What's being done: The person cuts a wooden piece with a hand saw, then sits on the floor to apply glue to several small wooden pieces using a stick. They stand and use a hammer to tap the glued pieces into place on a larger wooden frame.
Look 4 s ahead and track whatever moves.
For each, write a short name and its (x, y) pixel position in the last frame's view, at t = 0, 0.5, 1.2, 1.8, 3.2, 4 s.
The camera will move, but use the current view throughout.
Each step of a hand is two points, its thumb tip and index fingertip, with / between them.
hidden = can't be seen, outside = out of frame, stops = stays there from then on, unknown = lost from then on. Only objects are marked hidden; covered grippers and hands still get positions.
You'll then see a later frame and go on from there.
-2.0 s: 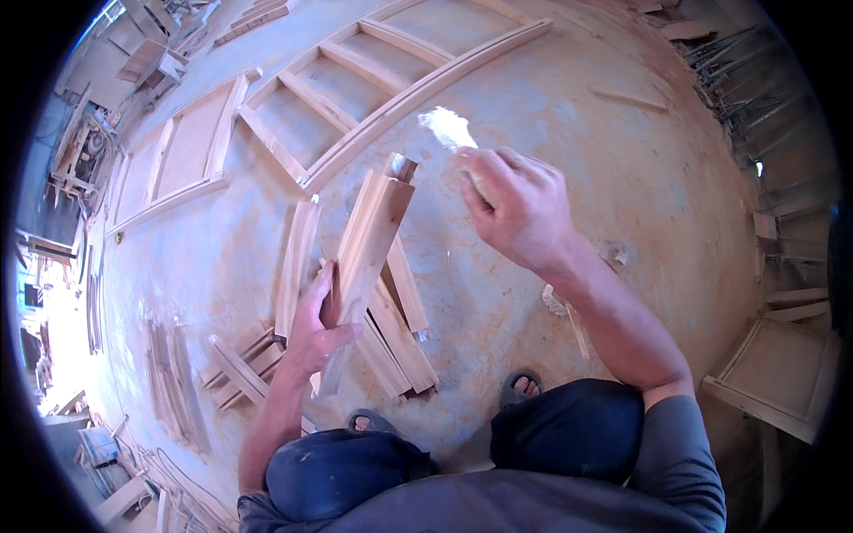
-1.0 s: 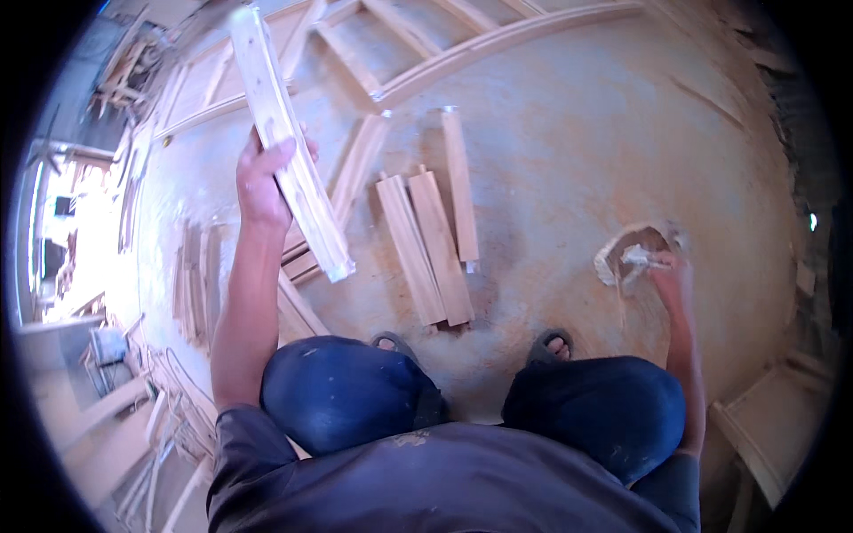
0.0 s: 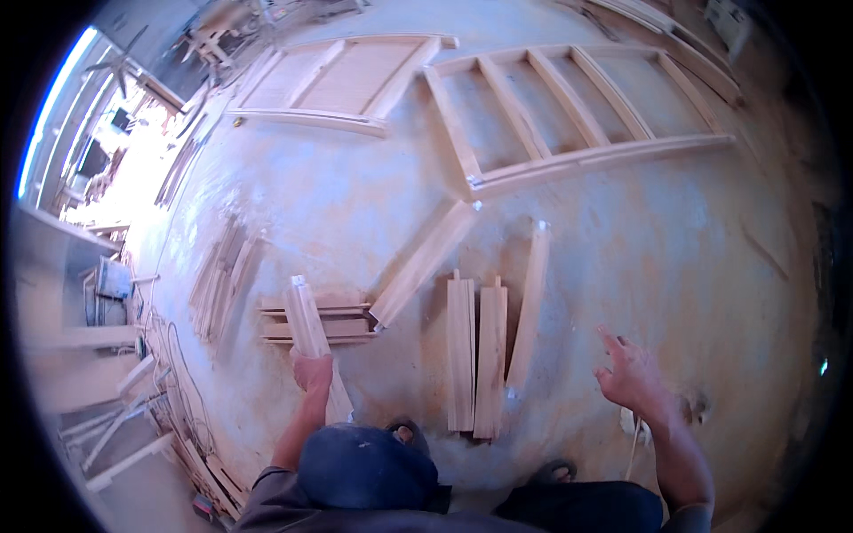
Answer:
grooved wooden rail with glued ends: (312, 340) (312, 364) (295, 392) (265, 393) (116, 249) outside
grooved wooden rail with glued ends: (329, 366) (336, 363) (304, 386) (267, 383) (82, 186) outside
wooden rail with glued tenons: (529, 308) (526, 307) (441, 252) (365, 231) stops
left hand: (327, 357)/(298, 346) (326, 380)/(308, 367) (315, 428)/(292, 414) (291, 413)/(269, 403) (71, 347)/(80, 315) outside
right hand: (604, 372)/(609, 330) (522, 314)/(554, 287) (416, 257)/(442, 252) (411, 263)/(407, 228) (795, 380)/(779, 390) (758, 62)/(755, 73)

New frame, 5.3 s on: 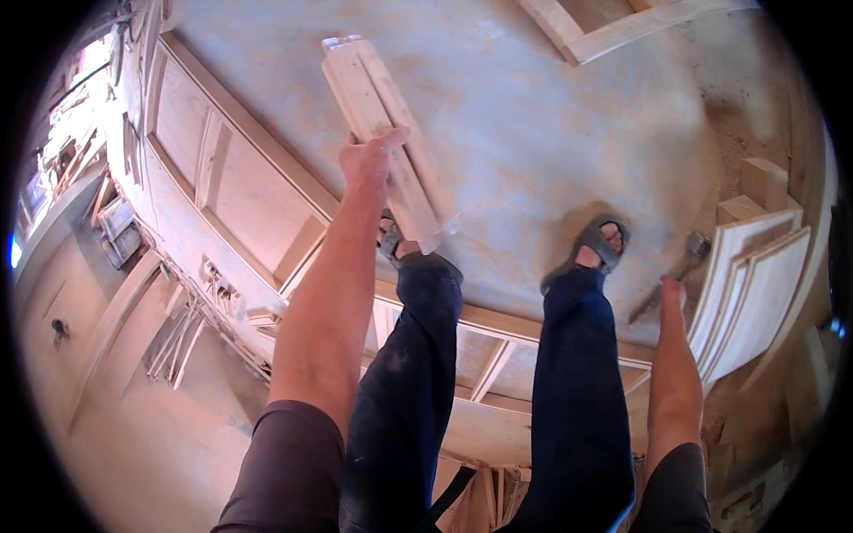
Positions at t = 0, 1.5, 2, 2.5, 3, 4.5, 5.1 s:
grooved wooden rail with glued ends: (377, 144) (259, 405) (241, 386) (261, 347) (262, 326) (268, 307) (274, 305)
grooved wooden rail with glued ends: (405, 133) (431, 114) stops
wooden-handled hatchet hammer: (670, 277) (349, 469) (369, 427) (398, 335) (466, 314) (330, 349) (310, 442)
left hand: (405, 132)/(382, 128) (284, 389)/(309, 362) (233, 385)/(253, 347) (255, 339)/(269, 310) (287, 319)/(288, 311) (296, 292)/(288, 286) (305, 287)/(289, 286)
right hand: (660, 277)/(667, 282) (315, 486)/(340, 449) (338, 461)/(354, 406) (374, 392)/(386, 331) (421, 379)/(440, 312) (311, 368)/(289, 356) (284, 409)/(263, 396)

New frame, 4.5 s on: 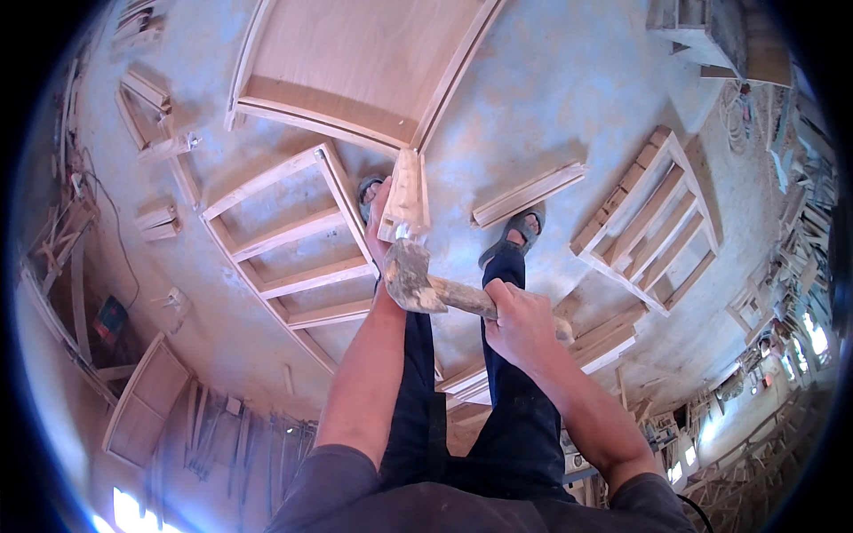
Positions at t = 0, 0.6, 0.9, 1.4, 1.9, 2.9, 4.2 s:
grooved wooden rail with glued ends: (529, 195) (529, 195) (529, 195) (529, 195) (529, 195) (566, 255) (158, 303)
wooden-handled hatchet hammer: (460, 296) (435, 373) (454, 293) (439, 322) (516, 290) (567, 313) (441, 325)
left hand: (418, 206)/(394, 180) (418, 205)/(391, 178) (390, 203)/(393, 180) (391, 203)/(392, 179) (438, 223)/(408, 212) (529, 314)/(511, 282) (155, 258)/(194, 257)
right hand: (489, 317)/(491, 304) (475, 345)/(476, 332) (488, 309)/(487, 295) (479, 323)/(477, 311) (490, 320)/(498, 323) (559, 300)/(551, 286) (388, 315)/(390, 281)

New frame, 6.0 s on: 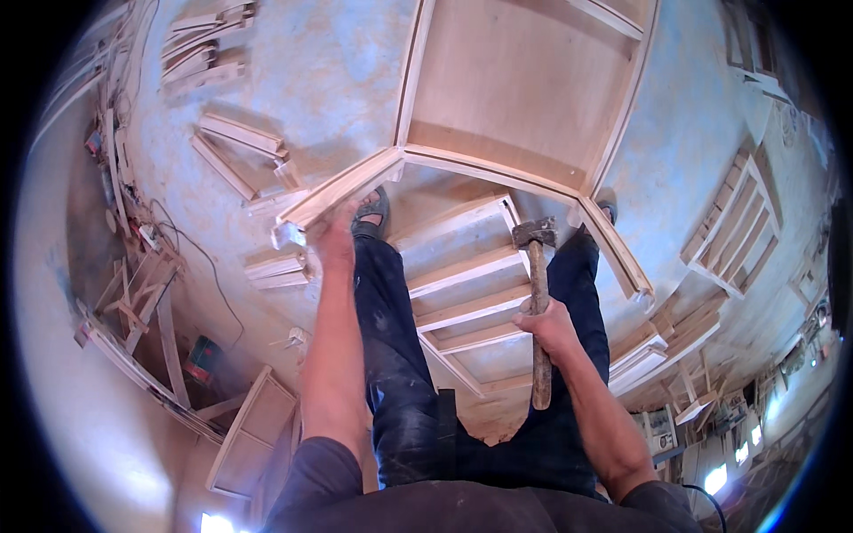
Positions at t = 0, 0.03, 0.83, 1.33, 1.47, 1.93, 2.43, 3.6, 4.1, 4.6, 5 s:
grooved wooden rail with glued ends: (340, 193) (343, 195) (376, 190) (381, 188) stops
wooden-handled hatchet hammer: (538, 304) (536, 303) (381, 349) (402, 265) (377, 270) (407, 282) (412, 310) (571, 413) (469, 374) (471, 317) outside
left hand: (355, 205)/(331, 189) (361, 205)/(338, 189) (397, 192)/(371, 183) (402, 193)/(382, 184) (401, 188)/(377, 179) (388, 205)/(361, 189) (303, 197)/(312, 200) (85, 303)/(91, 278) unknown
right hand: (516, 320)/(525, 313) (516, 321)/(525, 313) (426, 335)/(424, 322) (436, 299)/(430, 282) (425, 304)/(420, 286) (443, 302)/(438, 286) (447, 309)/(437, 288) (564, 454)/(564, 455) (469, 425)/(472, 420) (440, 362)/(444, 357) (362, 108)/(363, 148)

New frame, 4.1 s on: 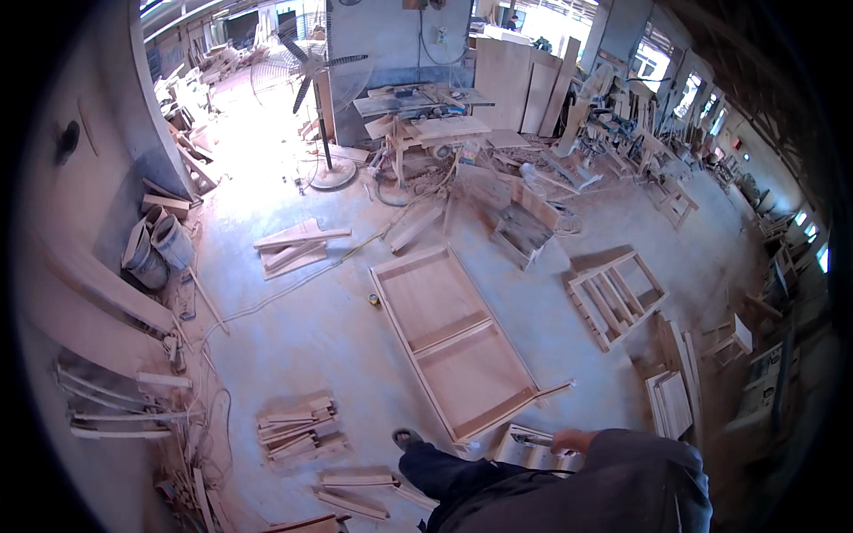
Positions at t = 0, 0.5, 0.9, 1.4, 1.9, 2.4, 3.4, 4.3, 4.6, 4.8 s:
wooden rail with glued tenons: hidden (262, 355) (259, 262) (292, 187) (345, 199) (369, 237) (355, 255) (362, 249) stops
wooden-handled hatchet hammer: (541, 441) (522, 426) (472, 369) (423, 418) (365, 409) (383, 351) (341, 308) (338, 263) (340, 276) (338, 276)
left hand: (265, 495)/(270, 484) (244, 360)/(257, 355) (236, 261)/(255, 252) (283, 195)/(303, 195) (348, 211)/(349, 216) (371, 247)/(373, 255) (352, 255)/(353, 264) (364, 251)/(362, 258) stops
right hand: (562, 454)/(564, 455) (527, 440)/(529, 442) (475, 390)/(479, 393) (410, 438)/(415, 438) (343, 423)/(347, 424) (368, 346)/(371, 350) (333, 298)/(334, 306) (332, 263)/(336, 267) (330, 272)/(334, 278) (329, 272)/(333, 277)

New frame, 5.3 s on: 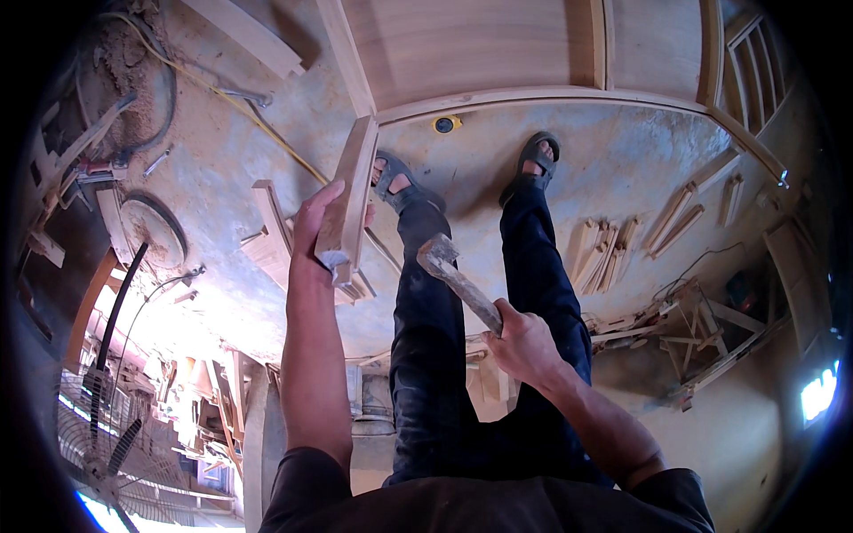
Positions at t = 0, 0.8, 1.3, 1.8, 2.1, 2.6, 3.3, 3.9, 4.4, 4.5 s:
wooden rail with glued tenons: (348, 197) (359, 180) (370, 175) (376, 163) (382, 163) (367, 172) (359, 173) (379, 167) stops
wooden-handled hatchet hammer: (471, 293) (410, 306) (422, 272) (446, 258) (473, 241) (470, 174) (420, 156) (450, 149) (444, 147) (457, 155)
left hand: (341, 180)/(361, 182) (356, 157)/(375, 161) (359, 155)/(370, 164) (365, 144)/(387, 147) (362, 142)/(385, 137) (350, 150)/(374, 145) (342, 152)/(363, 150) (368, 148)/(374, 141) (362, 146)/(383, 144) (357, 146)/(377, 143)
right hand: (488, 332)/(495, 318) (447, 299)/(440, 289) (462, 282)/(456, 271) (471, 285)/(473, 275) (476, 290)/(479, 283) (459, 158)/(457, 166) (423, 163)/(405, 173) (432, 167)/(434, 171) (433, 174)/(439, 178) (446, 175)/(455, 173)

